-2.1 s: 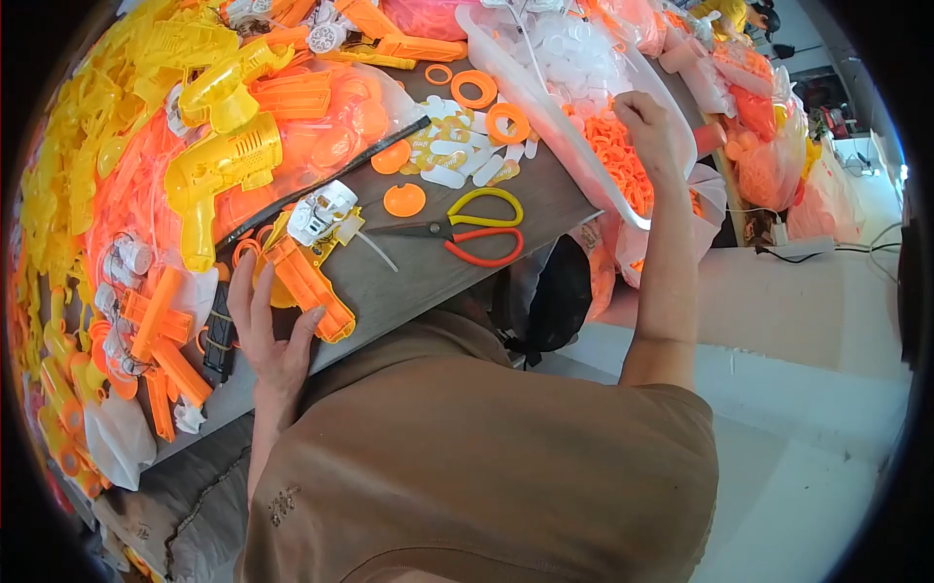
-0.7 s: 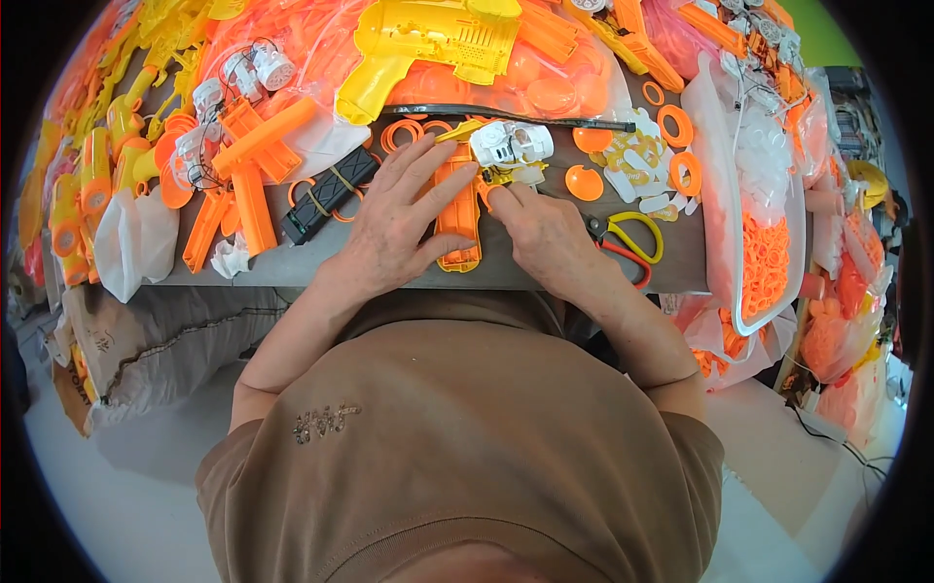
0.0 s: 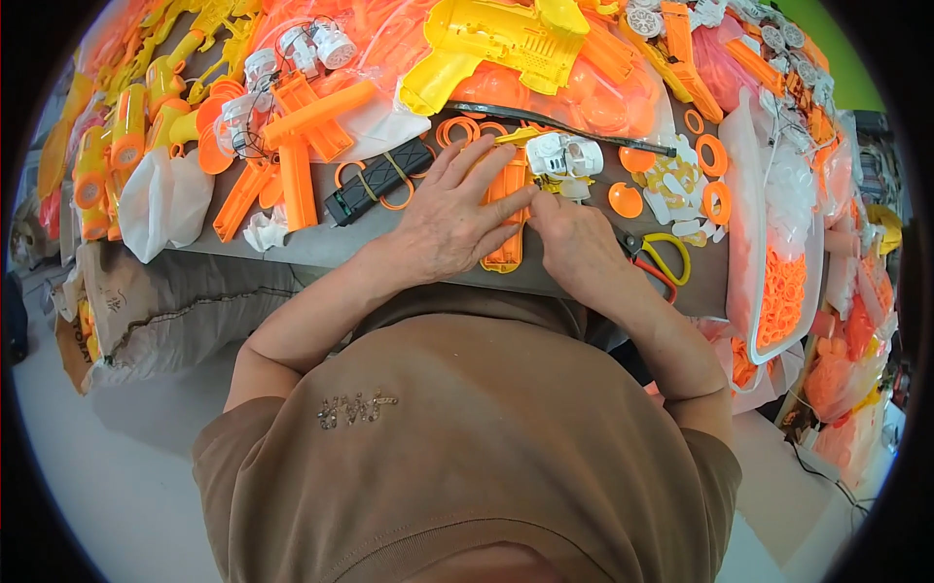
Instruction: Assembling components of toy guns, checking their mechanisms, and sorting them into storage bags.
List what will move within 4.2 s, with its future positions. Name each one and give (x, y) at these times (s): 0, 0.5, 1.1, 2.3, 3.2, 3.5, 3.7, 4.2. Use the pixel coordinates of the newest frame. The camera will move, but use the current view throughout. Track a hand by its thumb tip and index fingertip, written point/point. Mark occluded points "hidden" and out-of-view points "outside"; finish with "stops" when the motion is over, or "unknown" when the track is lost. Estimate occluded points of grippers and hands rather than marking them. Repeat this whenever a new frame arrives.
black rubber-banded battery pack: (379, 181) (392, 167) (420, 85) (447, 142) (419, 128) (420, 135) (440, 163) (423, 137)
yellow toy gun half shell: (511, 182) (481, 187) stops
left hand: (511, 231)/(529, 193) (386, 202)/(361, 158) (443, 101)/(445, 96) (475, 161)/(447, 114) (444, 153)/(412, 111) (444, 156)/(408, 117) (463, 173)/(445, 131) (448, 160)/(417, 117)
right hand: (539, 224)/(541, 214) (520, 270)/(531, 226) (485, 278)/(486, 235) (486, 275)/(479, 240) stops

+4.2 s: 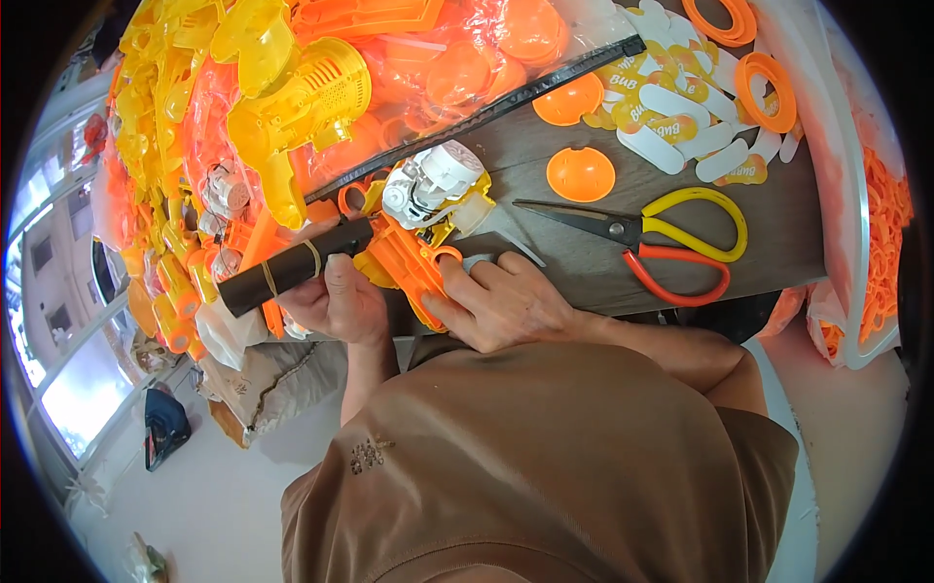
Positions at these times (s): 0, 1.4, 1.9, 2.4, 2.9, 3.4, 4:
black rubber-banded battery pack: (296, 267) (294, 240) (297, 234) (291, 271) (307, 281) (312, 288) (296, 280)
left hand: (339, 257)/(288, 244) (341, 251)/(264, 198) (369, 248)/(316, 207) (360, 262)/(306, 232) (385, 258)/(326, 233) (386, 253)/(329, 242) (358, 254)/(306, 240)

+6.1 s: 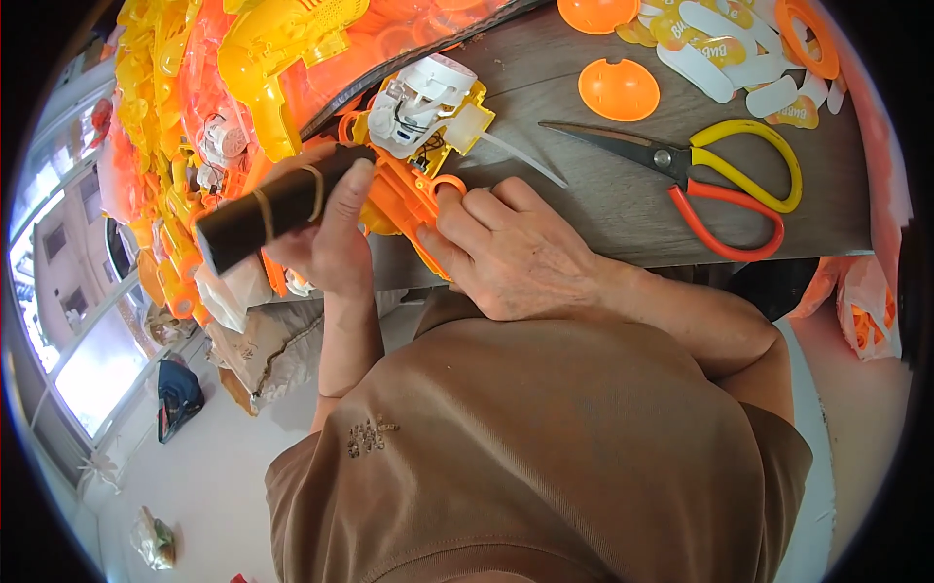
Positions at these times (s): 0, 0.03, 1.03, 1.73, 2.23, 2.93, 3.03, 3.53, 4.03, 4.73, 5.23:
black rubber-banded battery pack: (283, 207) (279, 203) (268, 180) (284, 216) (284, 218) (296, 183) (284, 185) (305, 216) (279, 227) stops
white motor mechanism with wired orange battery holder: (422, 105) (422, 105) (422, 105) (422, 105) (422, 105) (422, 105) (422, 105) (422, 105) (427, 111) (428, 92) (394, 126)
yellow toy gun half shell: (384, 204) (384, 204) (384, 204) (384, 204) (384, 204) (384, 204) (384, 204) (384, 204) (384, 204) (431, 148) (437, 157)
left hand: (363, 169)/(310, 156) (358, 168)/(307, 154) (303, 177)/(287, 147) (364, 184)/(306, 161) (368, 190)/(307, 166) (379, 169)/(347, 147) (359, 168)/(334, 154) (350, 213)/(312, 181) (423, 232)/(329, 192) (480, 198)/(368, 131) (477, 197)/(372, 149)
right hand: (461, 266)/(435, 229) (461, 266)/(436, 228) (457, 262)/(436, 226) (459, 264)/(432, 227) (459, 277)/(439, 240) (472, 287)/(430, 242) (475, 285)/(432, 241) (520, 139)/(519, 67) (462, 104)/(480, 28) (471, 69)/(498, 50) (431, 74)/(472, 84)

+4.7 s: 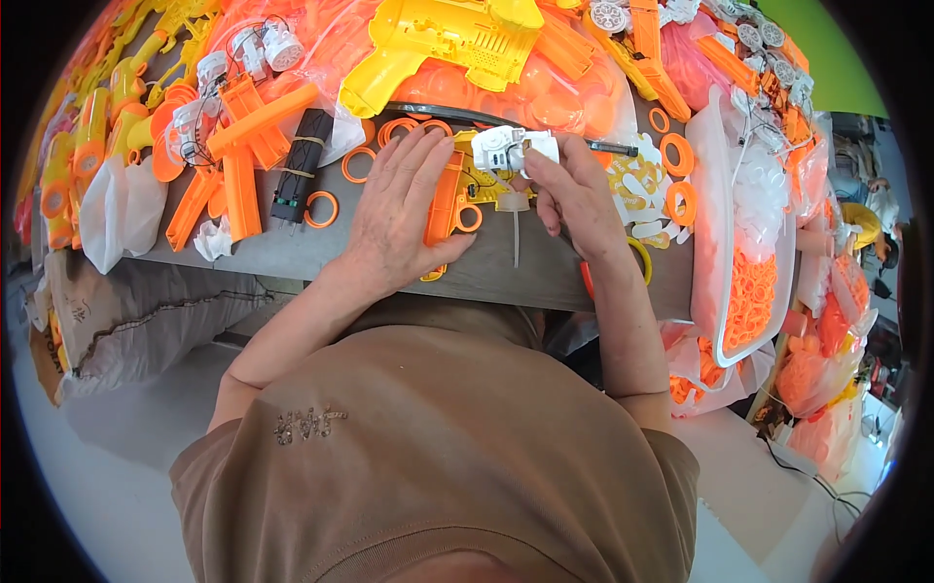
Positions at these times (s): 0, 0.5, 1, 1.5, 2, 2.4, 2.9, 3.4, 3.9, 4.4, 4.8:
white motor mechanism with wired orange battery holder: (514, 150) (493, 154) (510, 147) (491, 96) hidden (879, 174) (861, 130) hidden hidden hidden hidden
yellow toy gun half shell: (467, 181) (470, 188) (468, 176) (445, 190) stops
left hand: (459, 232)/(455, 143) (464, 229)/(445, 156) (457, 229)/(445, 158) (481, 229)/(450, 162) (364, 172)/(350, 161) (299, 138)/(267, 109) (286, 136)/(272, 104) (395, 193)/(398, 165) (273, 173)/(239, 98) unknown
right hand: (530, 153)/(530, 150) (524, 143)/(509, 159) (558, 136)/(504, 142) (568, 111)/(547, 97) unknown

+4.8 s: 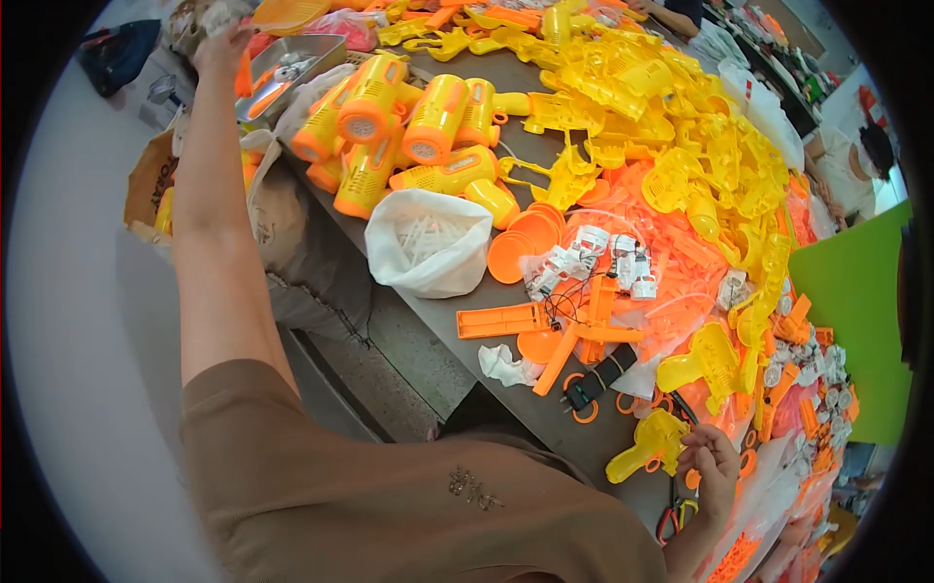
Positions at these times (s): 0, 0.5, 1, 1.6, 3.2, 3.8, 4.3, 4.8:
white motor mechanism with wired orange battery holder: (559, 270) (559, 270) (557, 254) (702, 186) (835, 350) (836, 282) (827, 279) (855, 217)
left hand: (231, 28)/(232, 29) (319, 12)/(325, 5) (560, 262)/(551, 237) (721, 178)/(713, 136) (820, 361)/(827, 333) (827, 287)/(823, 265) (820, 292)/(816, 263) (825, 207)/(820, 190)
right hand: (698, 451)/(696, 426) (673, 419)/(673, 397) (625, 372)/(629, 355) (696, 346)/(699, 325) (822, 379)/(811, 364) (838, 332)/(833, 309) (824, 333)/(815, 309) (840, 255)/(849, 254)

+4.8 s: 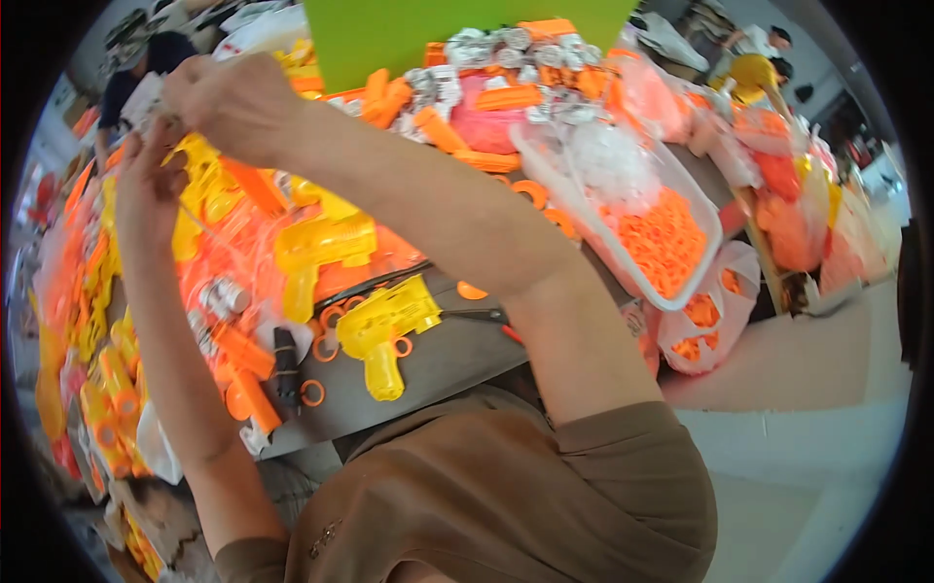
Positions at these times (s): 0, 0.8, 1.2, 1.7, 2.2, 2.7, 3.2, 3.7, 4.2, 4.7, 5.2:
white motor mechanism with wired orange battery holder: (147, 102) (325, 282) (366, 291) (380, 291) (378, 290) (381, 287) (381, 287) (392, 281) (397, 276) (399, 275) (387, 275)
left hand: (156, 126)/(159, 118) (329, 309)/(325, 270) (372, 326)/(358, 285) (389, 311)/(378, 294) (387, 306)/(379, 293) (389, 306)/(380, 290) (390, 304)/(382, 293) (398, 300)/(390, 285) (398, 295)/(381, 280) (403, 296)/(386, 272) (395, 295)/(379, 269)
right hand: (191, 106)/(189, 94) (359, 323)/(349, 318) (394, 319)/(396, 308) (418, 312)/(426, 316) (414, 316)/(425, 316) (411, 315)/(421, 314) (412, 313)/(420, 314) (413, 316)/(419, 313) (412, 312)/(420, 310) (408, 321)/(413, 308) (413, 303)/(414, 284)

